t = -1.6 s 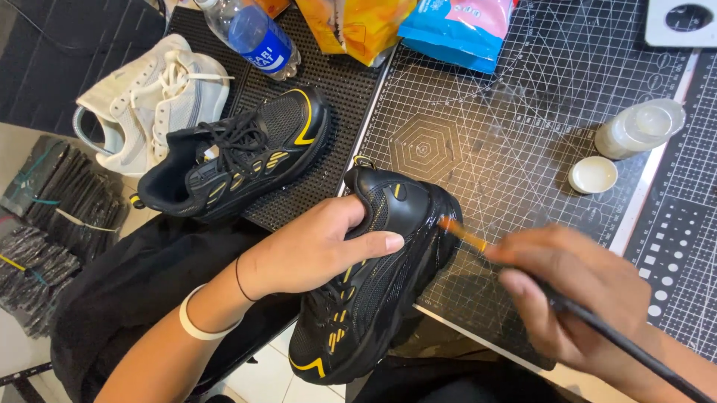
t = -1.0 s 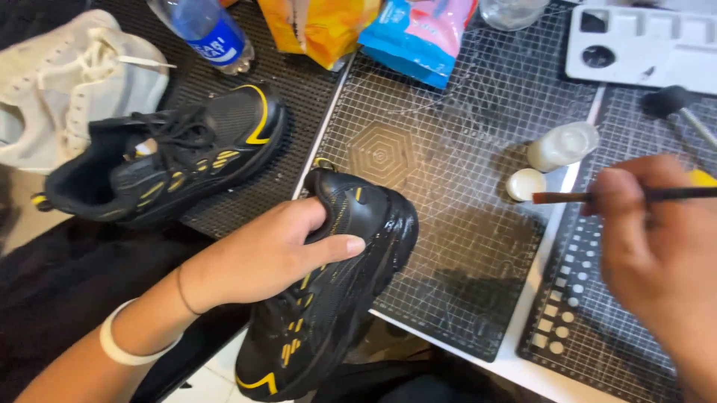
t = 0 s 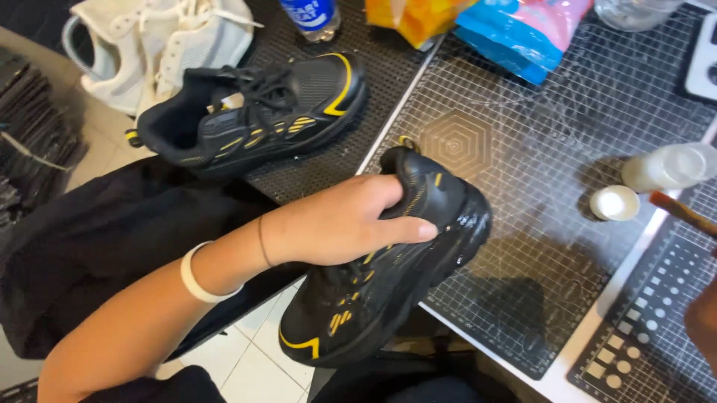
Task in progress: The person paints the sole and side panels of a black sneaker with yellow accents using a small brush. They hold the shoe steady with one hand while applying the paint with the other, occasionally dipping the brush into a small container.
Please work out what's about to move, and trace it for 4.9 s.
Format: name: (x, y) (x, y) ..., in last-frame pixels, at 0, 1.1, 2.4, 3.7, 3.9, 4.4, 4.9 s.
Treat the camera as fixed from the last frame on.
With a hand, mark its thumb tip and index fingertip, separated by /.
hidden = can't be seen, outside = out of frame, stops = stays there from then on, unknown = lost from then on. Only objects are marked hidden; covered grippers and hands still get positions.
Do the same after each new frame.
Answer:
black sneaker with yellow accents: (383, 266) (373, 261) (383, 260) (394, 257) (394, 258) (399, 257) (402, 257)
small paintbrush with black handle: (700, 222) (478, 364) (510, 342) (512, 346) (484, 367) (533, 358) (566, 334)
left hand: (431, 227)/(400, 234) (419, 226)/(401, 232) (426, 229)/(387, 231) (433, 226)/(416, 232) (433, 228)/(418, 233) (433, 226)/(402, 232) (434, 226)/(418, 229)
right hand: outside/(696, 241) (463, 370)/(460, 357) (482, 355)/(475, 340) (495, 356)/(490, 337) (482, 374)/(473, 359) (506, 346)/(495, 328) (531, 323)/(522, 298)

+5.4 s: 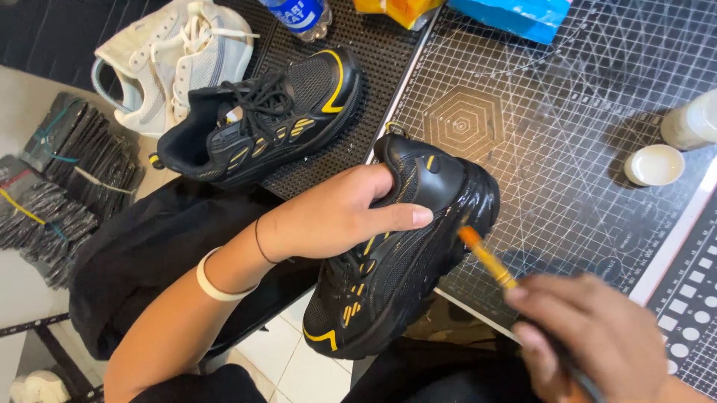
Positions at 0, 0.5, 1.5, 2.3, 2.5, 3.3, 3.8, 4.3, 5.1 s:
black sneaker with yellow accents: (395, 250) (380, 259) (364, 285) (357, 274) (359, 270) (363, 269) stops
small paintbrush with black handle: (547, 336) (554, 371) outside (419, 402) (450, 394) outside (470, 398) (450, 382) (478, 378)
left hand: (429, 214)/(417, 222) (413, 223)/(405, 228) (398, 249)/(390, 249) (396, 240)/(369, 237) (396, 240)/(380, 237) (394, 239)/(399, 237) (395, 237)/(396, 236) (396, 238)/(388, 238) (402, 234)/(371, 231)
right hand: (512, 330)/(507, 299) (544, 382)/(525, 348) outside outside/(407, 393) (436, 391)/(425, 373) outside/(401, 399) outside/(449, 377) (425, 371)/(422, 351) (457, 372)/(452, 356)

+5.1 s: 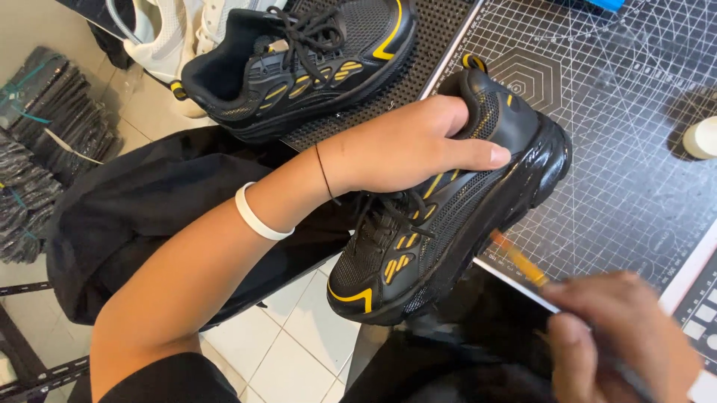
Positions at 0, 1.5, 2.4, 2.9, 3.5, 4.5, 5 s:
black sneaker with yellow accents: (448, 201) (443, 230) (424, 228) (424, 227) (433, 226) (455, 232) (461, 233)
small paintbrush with black handle: (583, 325) outside (411, 399) (426, 387) (456, 385) (597, 357) (602, 375)
left hand: (504, 159)/(459, 160) (493, 182)/(492, 183) (475, 190)/(468, 182) (480, 190)/(465, 185) (489, 186)/(460, 174) (514, 185)/(516, 181) (521, 183)/(510, 182)
right hand: (558, 318)/(540, 305) outside/(423, 398) outside/(413, 390) (416, 402)/(419, 383) outside/(443, 385) (567, 328)/(555, 311) (559, 351)/(529, 335)

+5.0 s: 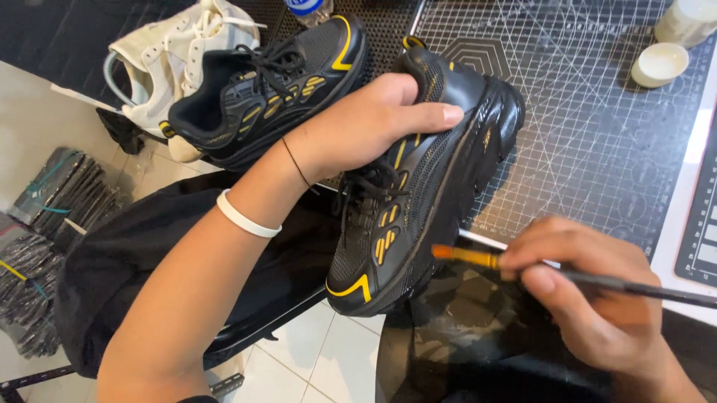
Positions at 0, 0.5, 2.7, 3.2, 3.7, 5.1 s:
black sneaker with yellow accents: (423, 181) (408, 183) (389, 198) (399, 203) (406, 198) (404, 211)
small paintbrush with black handle: (588, 280) (522, 311) hidden (527, 341) (478, 385) (505, 389)
left hand: (459, 113)/(458, 125) (453, 121)/(416, 133) (415, 151)/(406, 142) (425, 149)/(405, 134) (437, 142)/(417, 125) (432, 151)/(394, 128)
right hand: (538, 265)/(512, 264) (488, 310)/(468, 292) (705, 289)/(695, 271) (504, 333)/(500, 313) (469, 382)/outside (507, 385)/(528, 387)

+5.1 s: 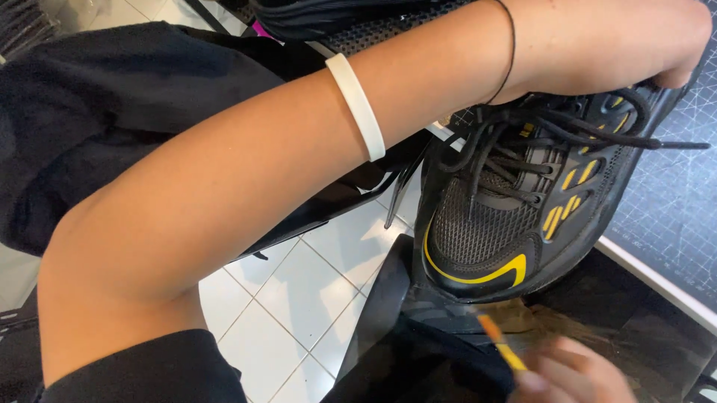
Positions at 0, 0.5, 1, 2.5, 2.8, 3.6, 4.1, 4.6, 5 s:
small paintbrush with black handle: (521, 369) (499, 355) (489, 359) (587, 368) (533, 372) (543, 364) (623, 361) (636, 355) (592, 365)
right hand: (526, 366)/(546, 373) (503, 367)/(508, 369) (488, 369)/(493, 355) (559, 369)/(584, 355) (524, 362)/(521, 348) (543, 353)/(529, 346) (620, 365)/(597, 333) (625, 337)/(609, 314) (594, 364)/(575, 335)

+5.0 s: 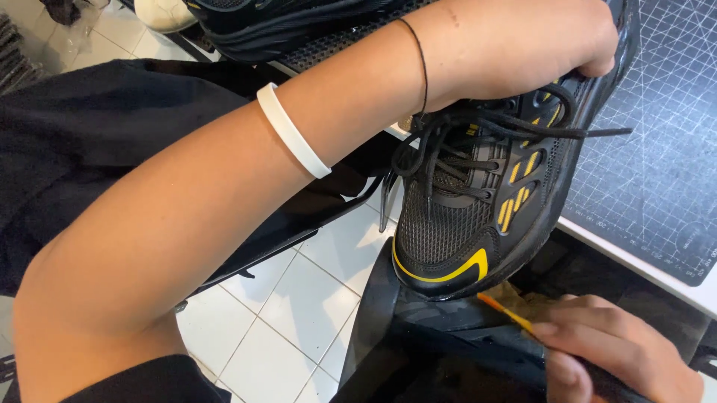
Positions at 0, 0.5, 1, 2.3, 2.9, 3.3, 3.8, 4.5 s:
black sneaker with yellow accents: (502, 146) (503, 145) (503, 146) (539, 147) (542, 135) stops
small paintbrush with black handle: (566, 353) (628, 322) (625, 312) (678, 361) outside outside outside outside
left hand: (578, 80)/(556, 23) (579, 80)/(554, 26) (580, 81)/(557, 25) (641, 60)/(606, 44) (650, 55)/(606, 43) (649, 56)/(620, 47) (649, 58)/(609, 50) (659, 53)/(616, 41)
right hand: (568, 352)/(548, 325) (622, 325)/(600, 299) (608, 302)/(585, 283) (621, 323)/(597, 301) (662, 266)/(637, 241) (672, 264)/(650, 238) (662, 280)/(650, 245) (669, 259)/(644, 236)

